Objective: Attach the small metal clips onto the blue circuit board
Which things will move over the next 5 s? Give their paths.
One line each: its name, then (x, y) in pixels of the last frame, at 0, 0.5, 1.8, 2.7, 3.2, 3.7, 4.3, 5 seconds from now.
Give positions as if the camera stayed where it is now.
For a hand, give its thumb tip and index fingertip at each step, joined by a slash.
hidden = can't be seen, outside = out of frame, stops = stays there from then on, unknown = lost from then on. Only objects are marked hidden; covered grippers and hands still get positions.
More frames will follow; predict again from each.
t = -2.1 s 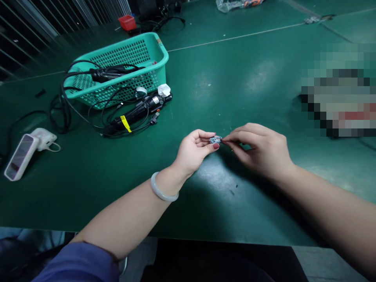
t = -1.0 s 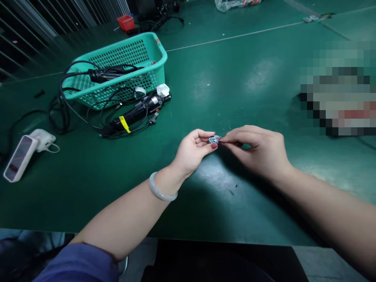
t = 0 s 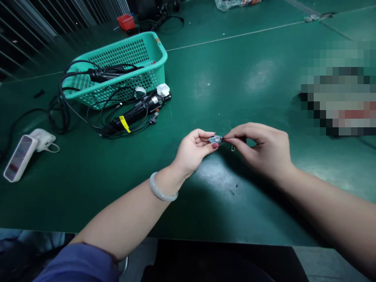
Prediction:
small blue circuit board: (216, 139) (215, 139) (214, 138) (214, 138) (215, 139) (215, 139) (216, 142) (205, 133)
small silver metal clip: (233, 148) (233, 148) (224, 143) (226, 142) (226, 142) (224, 141) hidden hidden
left hand: (223, 145)/(213, 137) (223, 144)/(213, 136) (220, 142)/(212, 134) (219, 142)/(211, 134) (220, 144)/(212, 135) (220, 144)/(212, 136) (225, 148)/(214, 138) (207, 134)/(205, 127)
right hand: (228, 137)/(224, 141) (228, 138)/(223, 143) (229, 140)/(224, 142) (230, 141)/(228, 144) (236, 135)/(232, 138) (232, 137)/(230, 141) (227, 137)/(221, 142) (226, 128)/(222, 132)

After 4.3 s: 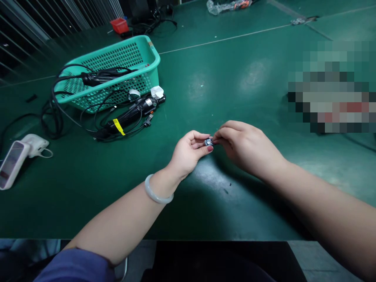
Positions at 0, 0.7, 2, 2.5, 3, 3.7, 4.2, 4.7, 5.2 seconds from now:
small blue circuit board: (209, 143) (198, 134) (139, 158) (196, 125) (200, 130) (205, 134) stops
left hand: (218, 149)/(207, 139) (200, 135)/(198, 128) (139, 157)/(142, 152) (197, 125)/(199, 120) (205, 130)/(202, 125) (213, 138)/(208, 126) (212, 137)/(209, 127) stops
right hand: (219, 138)/(214, 143) (218, 129)/(215, 133) (226, 126)/(222, 129) (218, 136)/(213, 133) (215, 137)/(212, 141) (215, 127)/(211, 132) (209, 132)/(210, 138) (213, 131)/(212, 135) (212, 130)/(213, 135)

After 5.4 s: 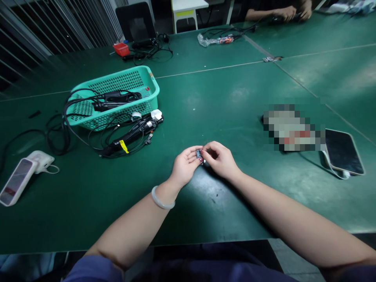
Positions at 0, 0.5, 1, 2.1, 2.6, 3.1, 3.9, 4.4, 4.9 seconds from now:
small blue circuit board: (198, 154) (197, 154) (191, 152) (191, 150) (200, 155) (202, 159) (202, 158) stops
left hand: (204, 158)/(202, 148) (203, 155)/(201, 149) (194, 154)/(195, 148) (192, 148)/(193, 143) (202, 153)/(202, 148) (206, 155)/(204, 152) (205, 154)/(204, 151) (205, 153)/(201, 150) (207, 155)/(201, 149)
right hand: (202, 151)/(203, 154) (201, 152)/(203, 155) (202, 160)/(201, 160) (200, 154)/(198, 157) (204, 152)/(203, 155) (204, 157)/(202, 159) (203, 156)/(202, 156) (205, 153)/(203, 151) (204, 153)/(203, 154)

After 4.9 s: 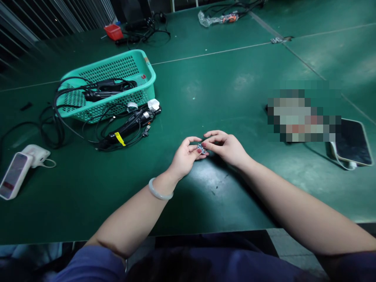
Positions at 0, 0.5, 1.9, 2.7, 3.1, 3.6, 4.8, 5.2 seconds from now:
small blue circuit board: (201, 148) (203, 150) (194, 143) (198, 143) (191, 139) (198, 143) (193, 140) (193, 140)
left hand: (206, 147)/(200, 141) (206, 150)/(202, 141) (195, 142)/(194, 137) (200, 145)/(196, 140) (192, 141)/(189, 136) (202, 146)/(196, 140) (195, 141)/(191, 138) (195, 141)/(191, 138)
right hand: (203, 144)/(203, 146) (203, 146)/(204, 149) (208, 143)/(205, 145) (207, 141)/(202, 140) (193, 163)/(191, 161) (206, 142)/(202, 142) (201, 151)/(199, 150) (196, 160)/(195, 160)

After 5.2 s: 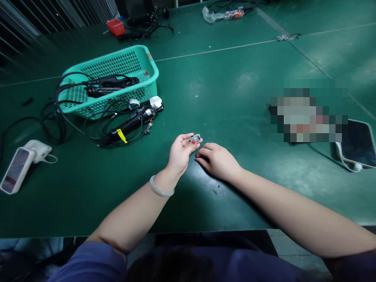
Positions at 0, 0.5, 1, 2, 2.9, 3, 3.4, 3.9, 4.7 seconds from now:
small blue circuit board: (195, 138) (196, 139) (203, 143) (186, 136) (143, 163) (145, 160) (197, 137) (200, 141) (202, 141)
small silver metal clip: (200, 154) (201, 152) (211, 141) hidden (201, 154) stops
left hand: (197, 139)/(193, 136) (199, 141)/(194, 137) (206, 147)/(201, 140) (183, 137)/(184, 132) (148, 162)/(147, 157) (150, 159)/(149, 155) (198, 136)/(200, 134) (203, 139)/(201, 136) (206, 145)/(205, 134)
right hand: (197, 158)/(197, 158) (205, 151)/(203, 152) (217, 137)/(214, 141) (214, 133)/(210, 136) (212, 136)/(208, 139) (212, 136)/(208, 139) (209, 140)/(205, 142) (200, 152)/(201, 152) (209, 141)/(207, 140)

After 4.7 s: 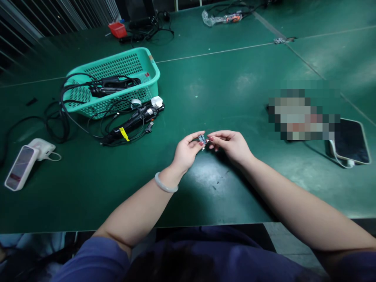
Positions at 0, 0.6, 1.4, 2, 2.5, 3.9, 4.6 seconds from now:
small blue circuit board: (202, 139) (205, 142) (207, 144) (190, 131) (201, 137) (191, 132) (203, 140)
left hand: (206, 142)/(204, 132) (209, 146)/(209, 136) (210, 147)/(210, 136) (191, 133)/(190, 127) (203, 138)/(198, 134) (190, 133)/(188, 130) (207, 143)/(201, 139)
right hand: (208, 138)/(207, 138) (206, 140)/(209, 143) (207, 140)/(212, 145) (205, 145)/(202, 145) (209, 137)/(208, 141) (202, 149)/(199, 151) (209, 137)/(210, 140)

